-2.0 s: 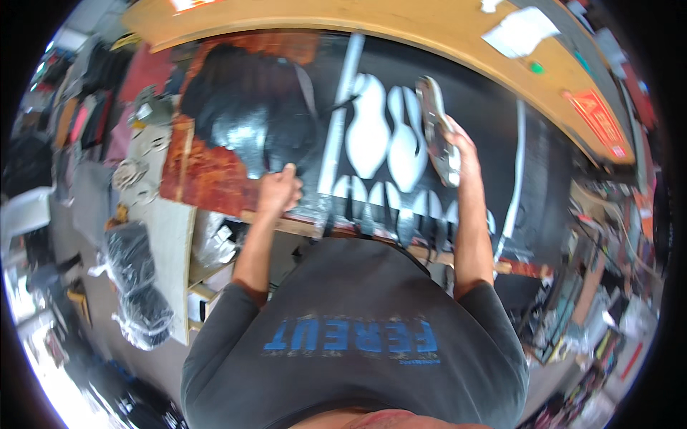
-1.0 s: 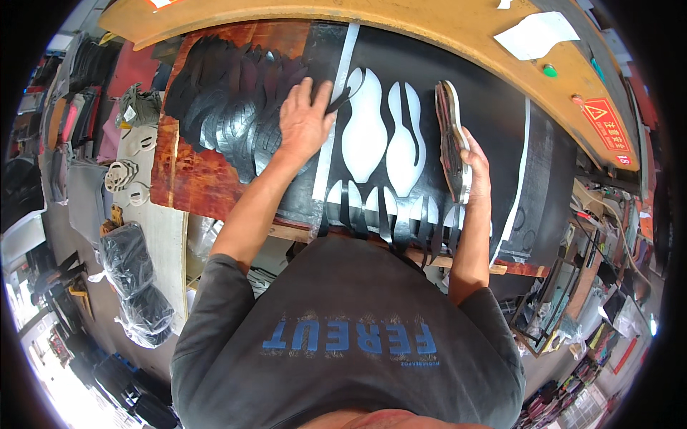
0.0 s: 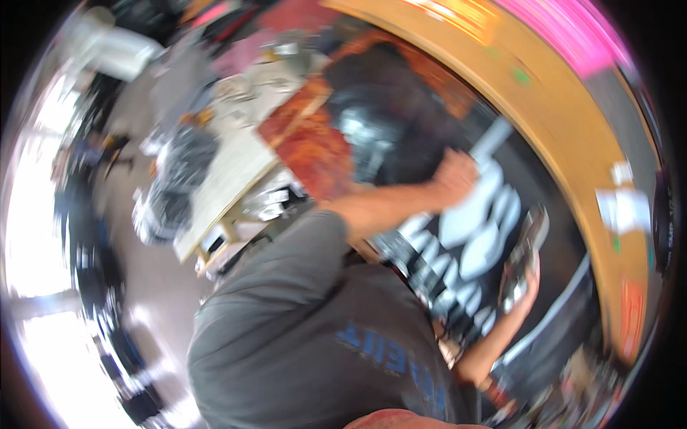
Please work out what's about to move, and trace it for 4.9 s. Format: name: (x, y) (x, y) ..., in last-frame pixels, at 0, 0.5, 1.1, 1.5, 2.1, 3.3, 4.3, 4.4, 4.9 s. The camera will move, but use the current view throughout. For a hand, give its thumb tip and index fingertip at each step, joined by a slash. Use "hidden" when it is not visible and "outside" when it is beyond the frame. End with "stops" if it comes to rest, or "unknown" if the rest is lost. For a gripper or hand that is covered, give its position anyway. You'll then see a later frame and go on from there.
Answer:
cream sole-shaped cutting die: (524, 257) (523, 257) (510, 233) (510, 233) (489, 237) (489, 237) (489, 237) (489, 237) (436, 293)
large black sheet with cutouts: (496, 257) (496, 257) (496, 257) (496, 257) (496, 257) (448, 319) (440, 372) (419, 367) (379, 369)
red wooden sliding table with white cutting board: (403, 231) (403, 231) (403, 231) (403, 231) (403, 231) (447, 349) (385, 372) (367, 366) (328, 367)
thin black scrap strip: (472, 178) (441, 175) hidden hidden hidden hidden hidden hidden hidden
left hand: (468, 178)/(463, 172) (460, 223)/(449, 220) (435, 208)/(429, 208) (437, 208)/(431, 206) (436, 218)/(435, 214) (400, 287)/(398, 279) (359, 355)/(366, 350) (359, 356)/(365, 352) (367, 384)/(369, 383)
right hand: (531, 270)/(530, 243) (533, 267)/(530, 244) (494, 256)/(513, 241) (492, 255)/(509, 240) (528, 285)/(537, 282) (452, 339)/(457, 338) (393, 370)/(402, 367) (388, 378)/(394, 377) (379, 364)/(408, 356)

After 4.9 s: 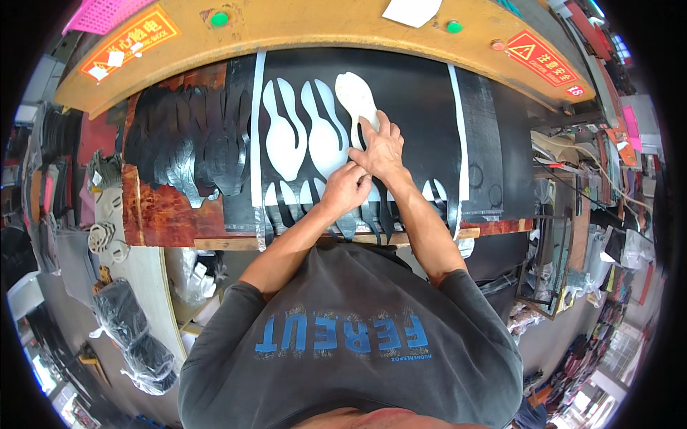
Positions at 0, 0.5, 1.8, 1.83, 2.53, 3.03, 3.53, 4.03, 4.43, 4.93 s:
cream sole-shaped cutting die: (360, 110) (393, 122) (402, 117) (401, 117) (404, 127) (404, 127) hidden hidden hidden (391, 205)
large black sheet with cutouts: (354, 134) (354, 134) (354, 134) (354, 134) (354, 134) (350, 165) (338, 177) (344, 191) (352, 193) (346, 227)
red wooden sliding table with white cutting board: (327, 209) (327, 209) (327, 209) (327, 209) (336, 209) (331, 210) (336, 202) (336, 207) (345, 221) (341, 282)
black slotted sole cutout: hidden (377, 122) (216, 146) (217, 145) (208, 149) stops
left hand: (369, 179)/(369, 176) (398, 185)/(378, 159) (214, 185)/(221, 191) (218, 183)/(225, 188) (321, 227)/(322, 221) (323, 218)/(320, 215) (317, 208)/(314, 206) (315, 208)/(312, 207) (312, 228)/(311, 224) (390, 266)/(392, 262)
right hand: (356, 153)/(368, 121) (392, 125)/(386, 108) (394, 150)/(403, 127) (391, 152)/(400, 129) (436, 165)/(438, 157) (434, 167)/(436, 159) (442, 177)/(476, 159) (412, 205)/(417, 206) (411, 226)/(414, 226) (377, 232)/(392, 204)

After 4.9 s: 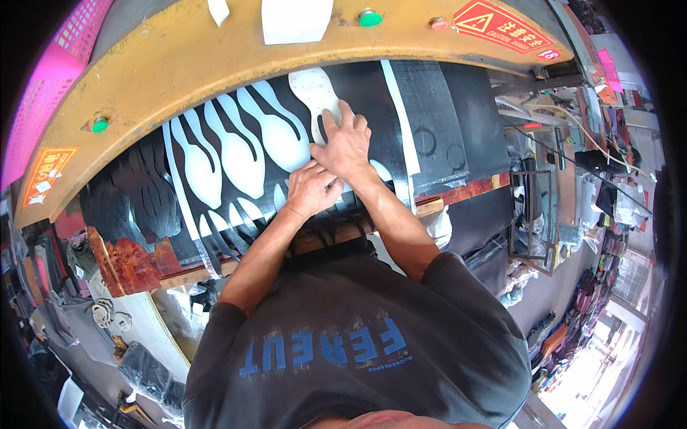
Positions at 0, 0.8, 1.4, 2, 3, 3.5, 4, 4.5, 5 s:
cream sole-shaped cutting die: (319, 104) (347, 96) (346, 97) (364, 97) (367, 108) (369, 118) (368, 119) stops
large black sheet with cutouts: (288, 150) (288, 150) (288, 150) (288, 150) (281, 138) (284, 154) (286, 169) (291, 185) (280, 168)
red wooden sliding table with white cutting board: (301, 214) (301, 214) (301, 214) (301, 214) (304, 201) (304, 198) (310, 198) (308, 203) (297, 209)
black slotted sole cutout: hidden (351, 109) (156, 188) (150, 196) stops
left hand: (338, 180)/(339, 174) (375, 150)/(362, 148) (171, 227)/(182, 243) (193, 189)/(198, 200) (316, 223)/(314, 221) (316, 221)/(313, 219) (316, 212)/(309, 212) (319, 218)/(313, 217) (321, 225)/(315, 223)
right hand: (316, 146)/(325, 110) (363, 110)/(358, 92) (366, 107)/(355, 92) (362, 135)/(371, 107) (363, 153)/(378, 148) (364, 155)/(379, 148) (391, 192)/(406, 174) (393, 189)/(401, 174) (366, 161)/(382, 148)

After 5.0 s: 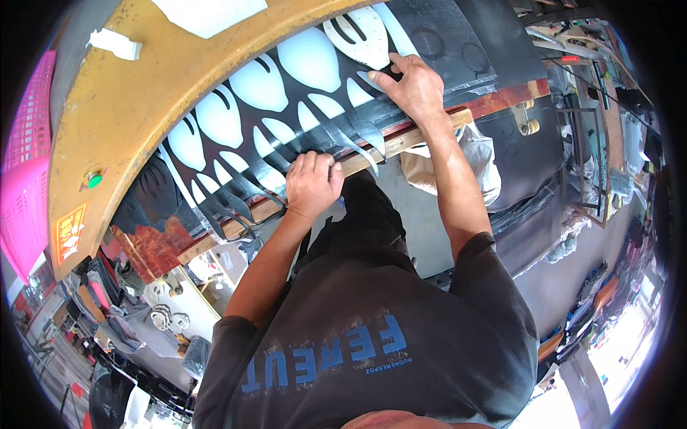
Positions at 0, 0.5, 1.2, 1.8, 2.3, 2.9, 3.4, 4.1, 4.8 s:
cream sole-shaped cutting die: (354, 30) (352, 27) hidden hidden (416, 75) (463, 140) (483, 147) (484, 158) (555, 233)
large black sheet with cutouts: (281, 113) (286, 108) (287, 100) (325, 119) (329, 130) (347, 197) (347, 197) (347, 197) (355, 204)
red wooden sliding table with white cutting board: (317, 156) (312, 159) (302, 119) (328, 123) (342, 169) (356, 244) (356, 244) (356, 244) (363, 237)
black slotted sole cutout: hidden hidden hidden hidden hidden hidden (470, 161) (237, 298) hidden
left hand: (338, 165)/(330, 163) (341, 166)/(332, 164) (340, 141)/(330, 141) (350, 147)/(340, 149) (381, 195)/(371, 192) (448, 224)/(449, 210) (477, 215)/(464, 209) (266, 312)/(269, 308) (368, 280)/(365, 272)
right hand: (373, 76)/(391, 60) (375, 71)/(389, 58) (396, 57)/(438, 10) (434, 101)/(439, 92) (466, 140)/(472, 117) (464, 168)/(455, 120) (497, 150)/(469, 137) (505, 162)/(476, 136) (570, 240)/(558, 224)

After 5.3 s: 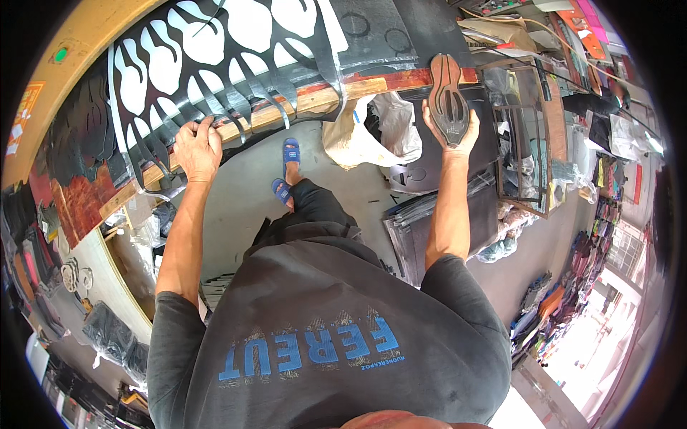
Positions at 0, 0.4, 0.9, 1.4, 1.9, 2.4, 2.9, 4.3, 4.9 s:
cream sole-shaped cutting die: (448, 100) (422, 43) (391, 27) (391, 27) (391, 27) (391, 27) (391, 27) (395, 33) (156, 70)
large black sheet with cutouts: (209, 59) (221, 56) (221, 56) (221, 56) (221, 56) (208, 69) (222, 101) (181, 64) (164, 73)
red wooden sliding table with white cutting board: (225, 113) (208, 158) stops
white woven sack: (370, 131) (370, 131) (370, 131) (392, 177) (390, 155) (365, 156) stops
left hand: (212, 131)/(211, 119) (215, 140)/(214, 127) (204, 148)/(204, 134) (174, 173)/(171, 155) (201, 164)/(196, 150) (148, 169)/(131, 177) (167, 189)/(176, 199) (158, 131)/(149, 119) (154, 143)/(151, 135)
right hand: (475, 110)/(450, 91) (420, 52)/(424, 35) (452, 115)/(448, 116) (412, 131)/(413, 141) (398, 136)/(394, 139) (345, 71)/(353, 69) (377, 102)/(372, 110) (383, 24)/(390, 9) (142, 70)/(156, 39)

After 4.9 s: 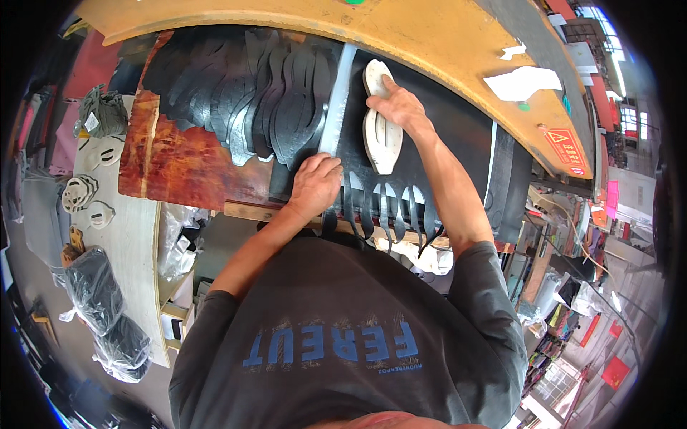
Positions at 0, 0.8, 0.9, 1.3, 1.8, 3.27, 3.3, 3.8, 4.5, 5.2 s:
cream sole-shaped cutting die: (381, 116) (370, 112) (369, 113) (370, 96) hidden (372, 116) (378, 119) (394, 124) stops
large black sheet with cutouts: (419, 150) (419, 150) (419, 150) (418, 125) (419, 95) (418, 157) stops
red wooden sliding table with white cutting board: (333, 198) (333, 198) (333, 198) (331, 184) (359, 114) (318, 215) stops
black slotted sole cutout: hidden hidden hidden hidden hidden hidden hidden (386, 131) (185, 156) (156, 177)
left hand: (338, 178)/(340, 168) (339, 179)/(341, 171) (339, 179)/(342, 171) (327, 157)/(333, 147) (341, 96)/(339, 84) (349, 187)/(349, 183) (349, 191)/(348, 187) (391, 178)/(383, 164) (179, 192)/(189, 194) (185, 198)/(188, 222)
right hand: (371, 101)/(387, 77) (360, 96)/(380, 72) (359, 97)/(380, 72) (397, 112)/(410, 106) (490, 109)/(503, 109) (358, 127)/(376, 102) (367, 129)/(381, 106) (400, 133)/(390, 109) (406, 135)/(386, 112) (372, 161)/(391, 137)

